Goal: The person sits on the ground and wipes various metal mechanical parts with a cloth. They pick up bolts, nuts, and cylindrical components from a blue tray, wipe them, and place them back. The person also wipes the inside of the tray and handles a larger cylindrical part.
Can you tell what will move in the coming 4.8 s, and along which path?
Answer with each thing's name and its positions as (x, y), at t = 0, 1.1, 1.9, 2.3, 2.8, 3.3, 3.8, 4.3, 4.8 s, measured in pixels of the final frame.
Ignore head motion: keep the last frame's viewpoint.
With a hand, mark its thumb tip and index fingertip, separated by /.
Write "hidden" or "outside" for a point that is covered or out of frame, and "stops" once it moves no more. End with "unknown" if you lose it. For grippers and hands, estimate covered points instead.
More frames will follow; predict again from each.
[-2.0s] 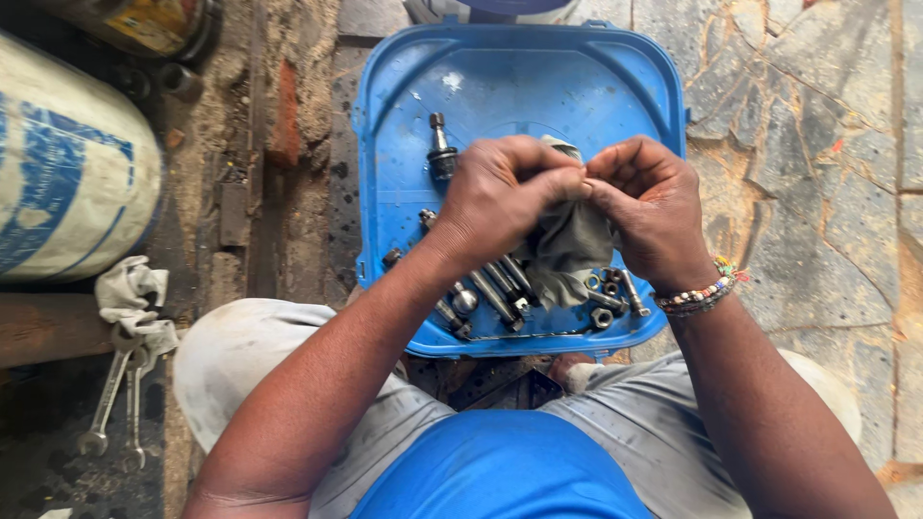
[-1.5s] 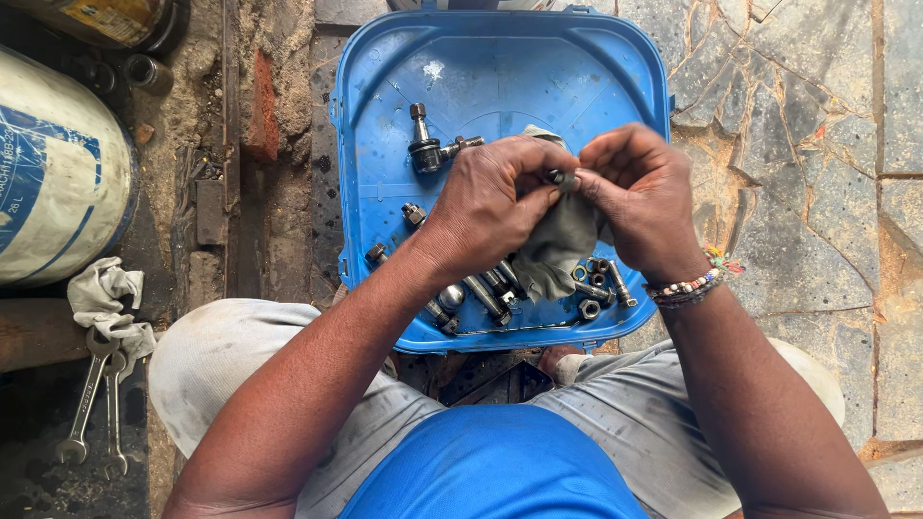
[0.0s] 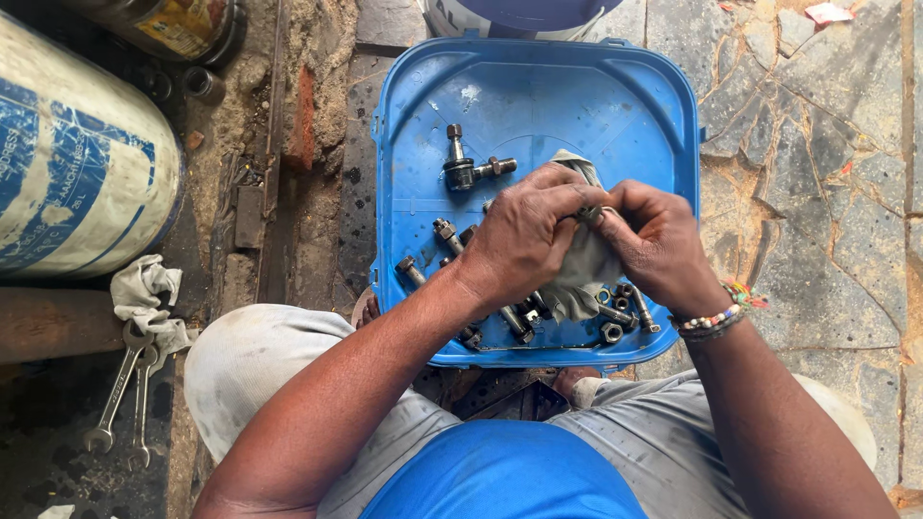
grey cloth rag: (584, 259) (595, 223) (606, 192) (606, 192) (606, 192) (598, 223) (607, 203) (606, 193) (686, 194)
steel castle nut: (593, 216) (527, 139) hidden hidden hidden (491, 191) stops
long steel bolt: (538, 301) (538, 301) (538, 301) (525, 269) (653, 195) (717, 149) hidden hidden hidden
steel castle nut: hidden (491, 234) (491, 234) (489, 238) (615, 137) (679, 89) (605, 120) (612, 120) (620, 120)
left hand: (583, 218)/(598, 193) (526, 157)/(532, 136) (480, 171)/(449, 145) (452, 172)/(434, 132) (480, 181)/(496, 173) (575, 227)/(566, 197) (599, 177)/(585, 146) (575, 159)/(593, 140) (638, 219)/(634, 177)
right hand: (593, 214)/(594, 218) (678, 168)/(677, 158) (537, 246)/(545, 225) (508, 281)/(520, 267) (608, 194)/(598, 200) (685, 147)/(665, 141) (601, 199)/(605, 164) (601, 226)/(605, 190) (631, 209)/(606, 174)

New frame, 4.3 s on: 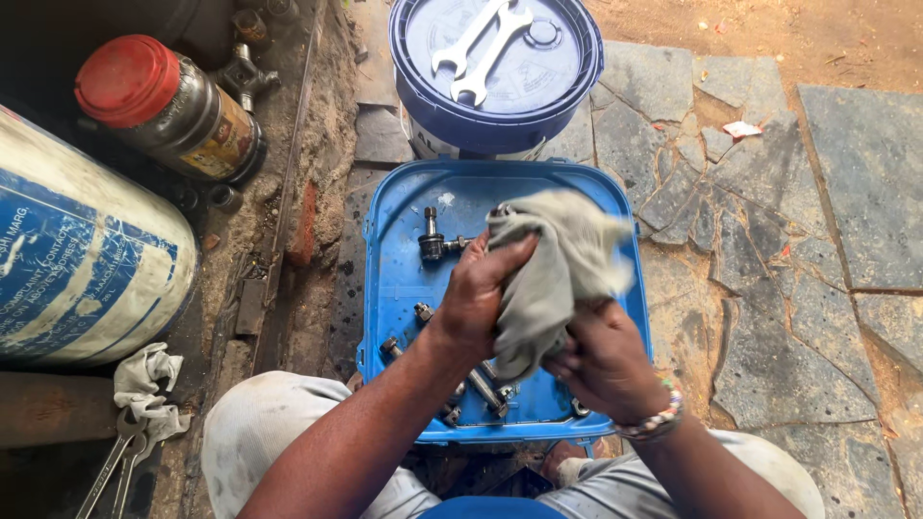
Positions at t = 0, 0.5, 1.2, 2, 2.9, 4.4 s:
grey cloth rag: (552, 271) (618, 269) (524, 225) (579, 275) (550, 291) (571, 283)
long steel bolt: hidden hidden (616, 265) (666, 241) (552, 304) (580, 287)
left hand: (532, 245)/(545, 230) (592, 291)/(584, 257) (504, 222)/(518, 186) (556, 260)/(553, 256) (539, 248)/(524, 257) (536, 267)/(557, 253)
right hand: (564, 298)/(565, 268) (585, 283)/(565, 255) (623, 282)/(629, 275) (628, 254)/(629, 240) (551, 313)/(550, 308) (597, 282)/(572, 318)

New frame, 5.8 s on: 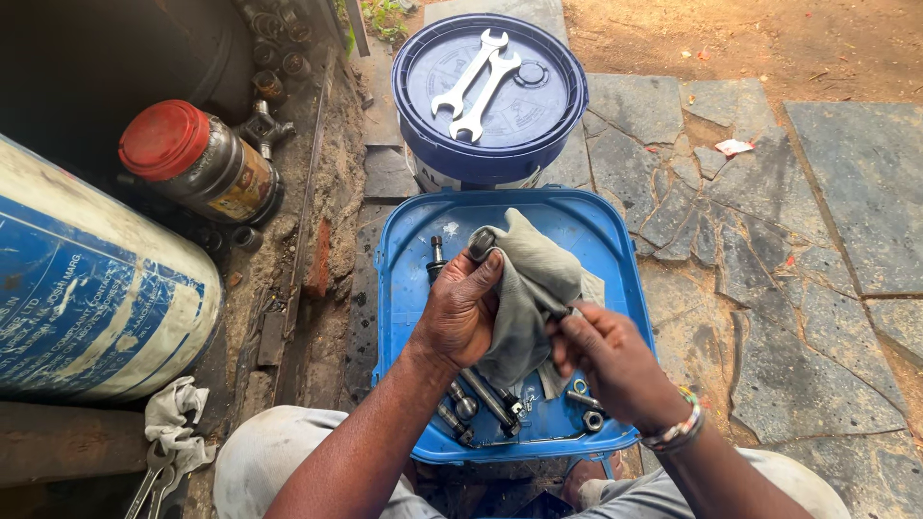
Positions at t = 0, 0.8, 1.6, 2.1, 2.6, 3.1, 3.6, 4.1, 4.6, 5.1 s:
grey cloth rag: (531, 296) (561, 330) (509, 293) (495, 295) (508, 315) (505, 312) (523, 299) (546, 312) (571, 305) (555, 302)
long steel bolt: (526, 281) (540, 253) (583, 280) (541, 298) (563, 302) (557, 290) hidden hidden hidden (544, 328)
steel castle nut: hidden hidden (558, 228) (509, 246) (526, 253) (521, 248) hidden hidden hidden hidden
left hand: (497, 256)/(511, 249) (552, 296)/(551, 297) (477, 238)/(509, 246) (522, 267)/(531, 232) (507, 249)/(530, 244) (511, 257)/(525, 254) (509, 255)/(522, 289) (510, 253)/(518, 278) (502, 245)/(502, 281) (495, 239)/(500, 278)
right hand: (563, 321)/(551, 313) (587, 296)/(615, 249) (610, 292)/(584, 317) (564, 320)/(548, 337) (591, 310)/(562, 329) (564, 313)/(555, 313) (537, 350)/(524, 367) (527, 365)/(511, 374) (534, 362)/(532, 361) (531, 341)/(539, 340)

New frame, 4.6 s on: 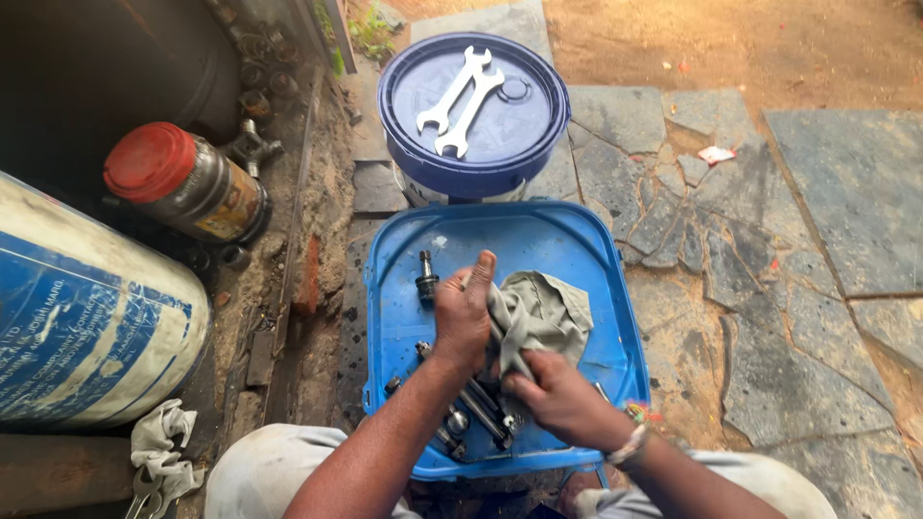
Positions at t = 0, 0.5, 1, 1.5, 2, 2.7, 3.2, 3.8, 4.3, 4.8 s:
grey cloth rag: (541, 317) (527, 314) (514, 321) stops
long steel bolt: hidden (532, 333) (552, 306) (539, 305) (513, 345) (542, 322) (505, 339) (530, 331) (518, 331) (508, 331)
steel castle nut: hidden hidden (521, 261) (499, 273) (503, 278) (510, 286) hidden hidden hidden (475, 308)
left hand: (487, 252)/(488, 288) (480, 247)/(486, 285) (499, 269)/(480, 257) (506, 273)/(526, 269) (509, 259)/(502, 265) (500, 280)/(515, 257) (490, 268)/(509, 264) (513, 283)/(508, 298) (419, 257)/(468, 241) (408, 258)/(475, 248)
right hand: (522, 368)/(521, 366) (520, 347)/(528, 346) (578, 306)/(548, 326) (541, 328)/(538, 330) (519, 328)/(512, 343) (544, 320)/(527, 344) (512, 356)/(508, 351) (527, 352)/(525, 344) (533, 327)/(529, 329) (521, 337)/(524, 339)

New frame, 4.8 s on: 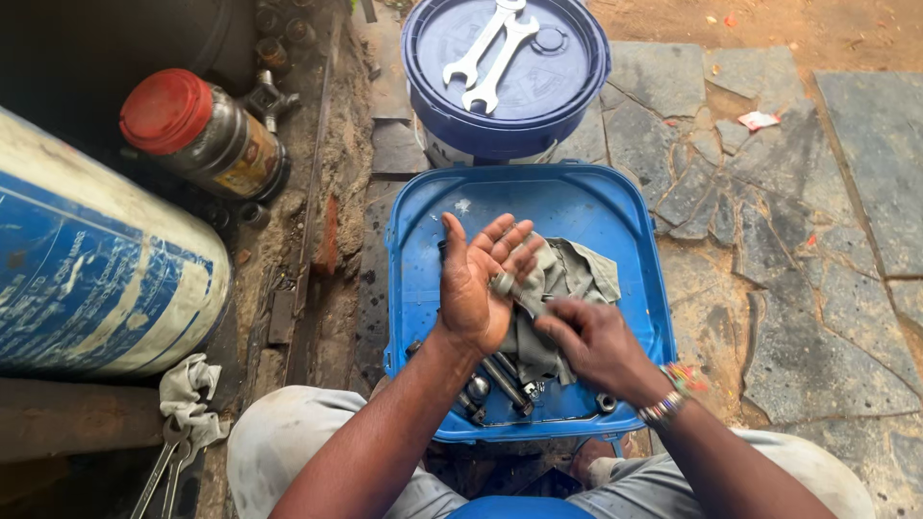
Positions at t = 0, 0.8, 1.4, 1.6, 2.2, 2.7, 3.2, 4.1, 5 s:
grey cloth rag: (562, 291) (562, 291) (562, 291) (562, 291) (546, 284) (525, 271) (526, 264) (528, 268) (515, 273)
long steel bolt: (534, 308) (553, 283) (574, 282) (571, 283) hidden hidden (550, 280) hidden (577, 282)
steel castle nut: (502, 284) (516, 259) hidden hidden hidden hidden hidden hidden hidden
left hand: (437, 228)/(504, 221) (495, 241)/(521, 232) (486, 230)/(484, 255) (486, 251)/(484, 265) (536, 259)/(540, 251) (522, 236)/(522, 226) (515, 230)/(517, 218) (524, 239)/(525, 226) (494, 236)/(505, 239)
right hand: (548, 316)/(549, 318) (559, 300)/(561, 303) (576, 299)/(583, 287) (567, 295)/(575, 289) (551, 305)/(556, 314) (545, 296)/(547, 274) (561, 288)/(538, 280) (547, 304)/(546, 301) (597, 289)/(575, 306)

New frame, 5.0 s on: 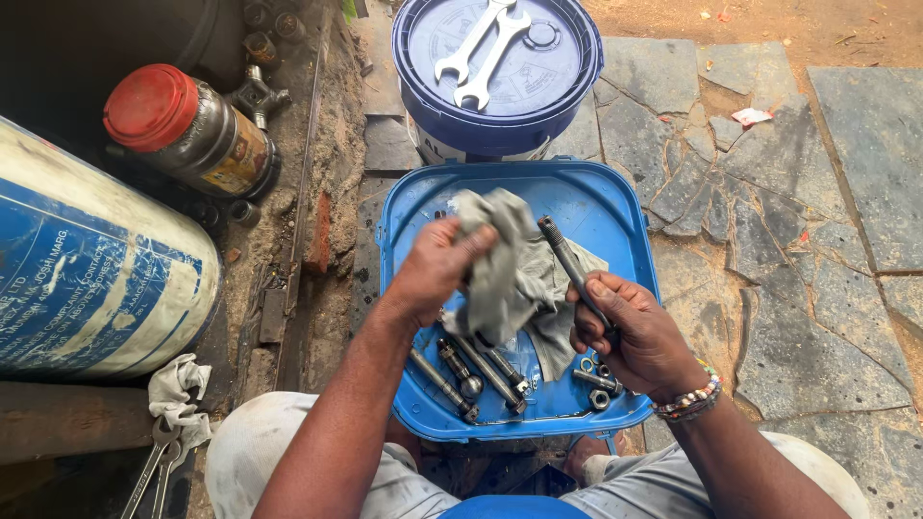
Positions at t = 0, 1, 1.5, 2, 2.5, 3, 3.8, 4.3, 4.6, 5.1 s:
grey cloth rag: (512, 271) (529, 292) (528, 293) (535, 294) (537, 308) (546, 308) (537, 310) (532, 309) (537, 313) (541, 319)
long steel bolt: (575, 277) (573, 282) (570, 322) (604, 258) (603, 262) (609, 260) (589, 260) (588, 268) (595, 275) (584, 285)
left hand: (491, 231)/(502, 233) (520, 244)/(532, 239) (530, 262)/(538, 258) (519, 245)/(525, 239) (536, 309)/(551, 287) (537, 322)/(550, 293) (521, 251)/(530, 258) (535, 260)/(536, 273) (548, 279)/(549, 266) (550, 304)/(561, 290)
right hand: (596, 284)/(574, 301) (565, 296)/(562, 292) (557, 305)/(552, 314) (591, 266)/(596, 267) (580, 261)/(570, 258) (588, 263)/(583, 266) (556, 274)/(558, 266) (551, 281)/(556, 269) (559, 283)/(556, 275) (561, 288)/(560, 284)

